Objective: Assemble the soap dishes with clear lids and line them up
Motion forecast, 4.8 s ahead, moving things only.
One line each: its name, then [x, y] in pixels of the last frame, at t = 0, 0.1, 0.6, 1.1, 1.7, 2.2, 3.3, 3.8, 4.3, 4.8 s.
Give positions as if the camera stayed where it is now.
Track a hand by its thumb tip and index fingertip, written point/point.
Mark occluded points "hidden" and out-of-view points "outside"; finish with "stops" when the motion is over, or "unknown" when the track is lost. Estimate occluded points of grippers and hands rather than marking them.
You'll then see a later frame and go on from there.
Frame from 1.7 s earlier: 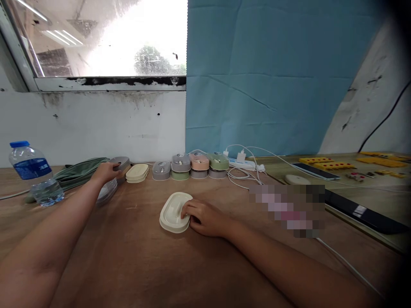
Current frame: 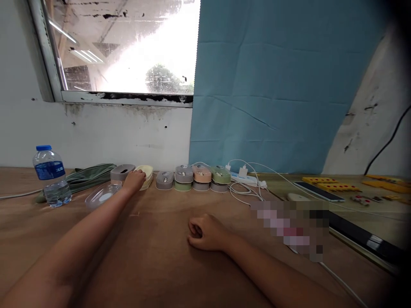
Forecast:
grey slotted soap dish: [165, 181] [165, 181] [167, 180] [166, 210] [182, 231] [182, 231] [182, 231] [183, 231] [172, 212] [172, 216]
clear soap dish lid: [165, 176] [165, 176] [167, 175] [167, 204] [162, 205] [155, 205] [106, 193] [101, 194] stops
cream soap dish tray: hidden hidden hidden hidden [182, 229] [182, 229] [182, 229] [184, 228] [173, 219] [174, 224]
left hand: [146, 178]/[146, 179] [144, 180]/[144, 181] [163, 186]/[164, 175] [168, 220]/[164, 211] [154, 201]/[154, 203] [148, 201]/[149, 200] [107, 197]/[105, 199] [172, 258]/[185, 232] [163, 221]/[166, 225] [163, 227]/[166, 230]
right hand: [192, 237]/[196, 236] [191, 239]/[199, 238] [191, 238]/[198, 238] [195, 220]/[205, 227] [203, 206]/[208, 222] [203, 206]/[208, 221] [202, 208]/[204, 221] [204, 205]/[205, 221] [194, 220]/[188, 213] [193, 216]/[189, 214]

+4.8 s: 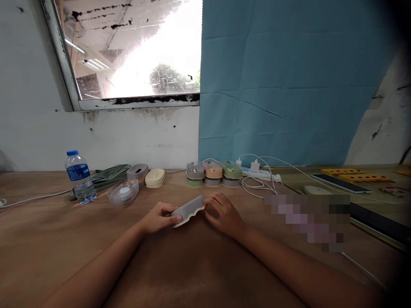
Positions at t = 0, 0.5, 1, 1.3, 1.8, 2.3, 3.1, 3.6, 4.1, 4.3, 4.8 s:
grey slotted soap dish: [188, 210] [177, 199] [168, 189] [157, 196] [149, 195] [148, 195] stops
cream soap dish tray: [189, 217] [187, 220] [188, 221] [188, 222] [188, 222] [188, 222] [171, 185] [158, 173] [159, 173] [154, 173] [154, 173]
left hand: [181, 219]/[183, 222] [169, 197]/[175, 198] [169, 205]/[172, 194] [162, 204]/[161, 201] [153, 206]/[153, 200] [158, 201]/[157, 193] [169, 197]/[172, 196] [156, 178]/[157, 180] [156, 178]/[156, 174] [172, 177]/[170, 168] [196, 180]/[196, 167]
right hand: [208, 209]/[203, 207] [210, 216]/[205, 218] [210, 219]/[199, 218] [211, 219]/[200, 219] [211, 219]/[200, 218] [211, 219]/[200, 218] [212, 217]/[205, 212] [213, 220]/[214, 225] [212, 220]/[214, 224] [212, 220]/[215, 227] [209, 222]/[215, 229]

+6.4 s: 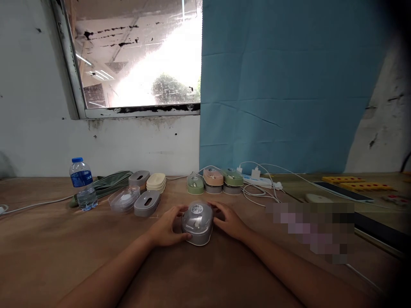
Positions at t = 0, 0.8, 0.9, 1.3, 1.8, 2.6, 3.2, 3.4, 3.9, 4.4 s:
grey slotted soap dish: [198, 225] [202, 233] [202, 234] [200, 237] [202, 237] [202, 238] [203, 225] [200, 217] [196, 211] [155, 191]
clear soap dish lid: [197, 215] [179, 206] [180, 207] [189, 212] [132, 188] [127, 195] stops
cream soap dish tray: hidden [204, 230] [204, 230] [202, 234] [203, 234] [203, 234] [203, 224] [201, 227] [196, 222] [202, 223]
left hand: [190, 238]/[189, 209] [173, 204]/[169, 194] [171, 205]/[172, 194] [183, 224]/[188, 223] [134, 191]/[135, 190] [126, 200]/[127, 195] [203, 251]/[206, 231] [195, 228]/[197, 221] [191, 214]/[193, 210] [161, 200]/[162, 193]
right hand: [215, 218]/[207, 203] [209, 222]/[204, 208] [209, 224]/[203, 214] [210, 228]/[205, 225] [210, 228]/[206, 225] [210, 226]/[206, 225] [211, 218]/[208, 207] [212, 206]/[213, 208] [212, 205]/[213, 203] [215, 208]/[216, 207]

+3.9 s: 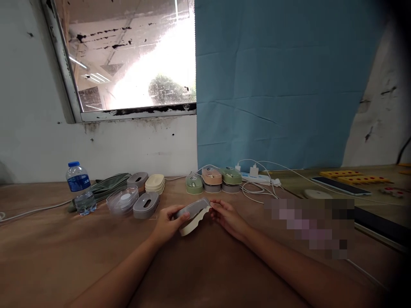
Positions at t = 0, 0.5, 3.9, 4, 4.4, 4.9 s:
grey slotted soap dish: [193, 211] [152, 193] [146, 199] stops
cream soap dish tray: [195, 222] [201, 223] [202, 224] [203, 223] [181, 178] [159, 177]
left hand: [189, 214]/[191, 210] [159, 202]/[160, 195] [189, 234]/[192, 219] [199, 244]/[203, 230] [178, 191]/[181, 191] [156, 182]/[157, 182]
right hand: [210, 204]/[211, 202] [214, 207]/[215, 206] [214, 207]/[214, 208] [214, 207]/[214, 208] [218, 205]/[219, 206] [215, 208]/[217, 208]

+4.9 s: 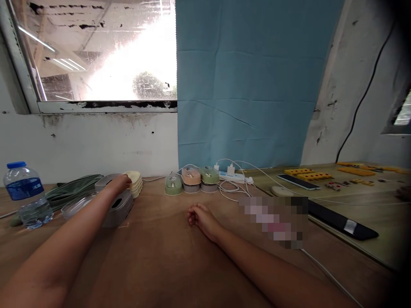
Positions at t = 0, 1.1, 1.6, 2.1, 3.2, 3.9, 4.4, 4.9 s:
green slotted soap dish: [173, 186] [169, 218] [166, 254] [169, 262] [173, 241] [173, 241] [173, 241] [175, 233]
clear soap dish lid: [173, 180] [168, 210] [160, 214] [162, 221] [141, 206] stops
cream soap dish tray: hidden hidden [165, 251] [169, 257] [173, 239] [173, 239] [172, 238] [175, 230]
left hand: [131, 184]/[131, 184] [168, 227]/[159, 215] [148, 210]/[149, 211] [152, 237]/[157, 236] [125, 221]/[137, 209] [123, 219]/[141, 210] [129, 223]/[144, 210] [164, 262]/[174, 239]
right hand: [190, 210]/[193, 210] [189, 211]/[191, 209] [178, 229]/[177, 204] [176, 231]/[174, 217] [182, 219]/[180, 217] [181, 219]/[180, 218] [181, 218]/[180, 217] [184, 210]/[182, 210]

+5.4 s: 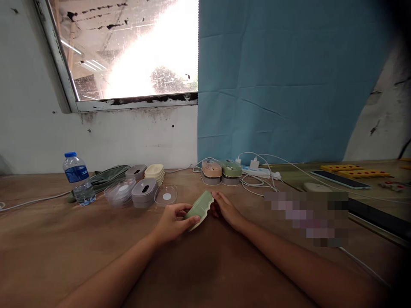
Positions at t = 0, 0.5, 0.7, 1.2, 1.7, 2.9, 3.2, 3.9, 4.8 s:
green slotted soap dish: [200, 209] [187, 196] [183, 171] [178, 175] [176, 175] [170, 178] stops
cream soap dish tray: [202, 218] [212, 217] [211, 217] [211, 217] [214, 207] [183, 178] stops
pink soap dish with clear lid: [212, 169] [212, 169] [212, 169] [212, 169] [212, 169] [212, 169] [212, 169] [208, 168] [197, 218]
left hand: [200, 217]/[200, 213] [184, 196]/[184, 197] [187, 180]/[184, 176] [181, 180]/[179, 179] [177, 181]/[179, 178] [160, 206]/[169, 202] [161, 206]/[170, 203] [161, 203]/[170, 200] [154, 202]/[155, 203]
right hand: [213, 192]/[211, 200] [216, 195]/[212, 195] [215, 196]/[213, 197] [213, 199]/[211, 196] [212, 200]/[212, 189] [184, 183]/[185, 179] [188, 182]/[185, 176] [206, 172]/[206, 165] [209, 236]/[199, 217]

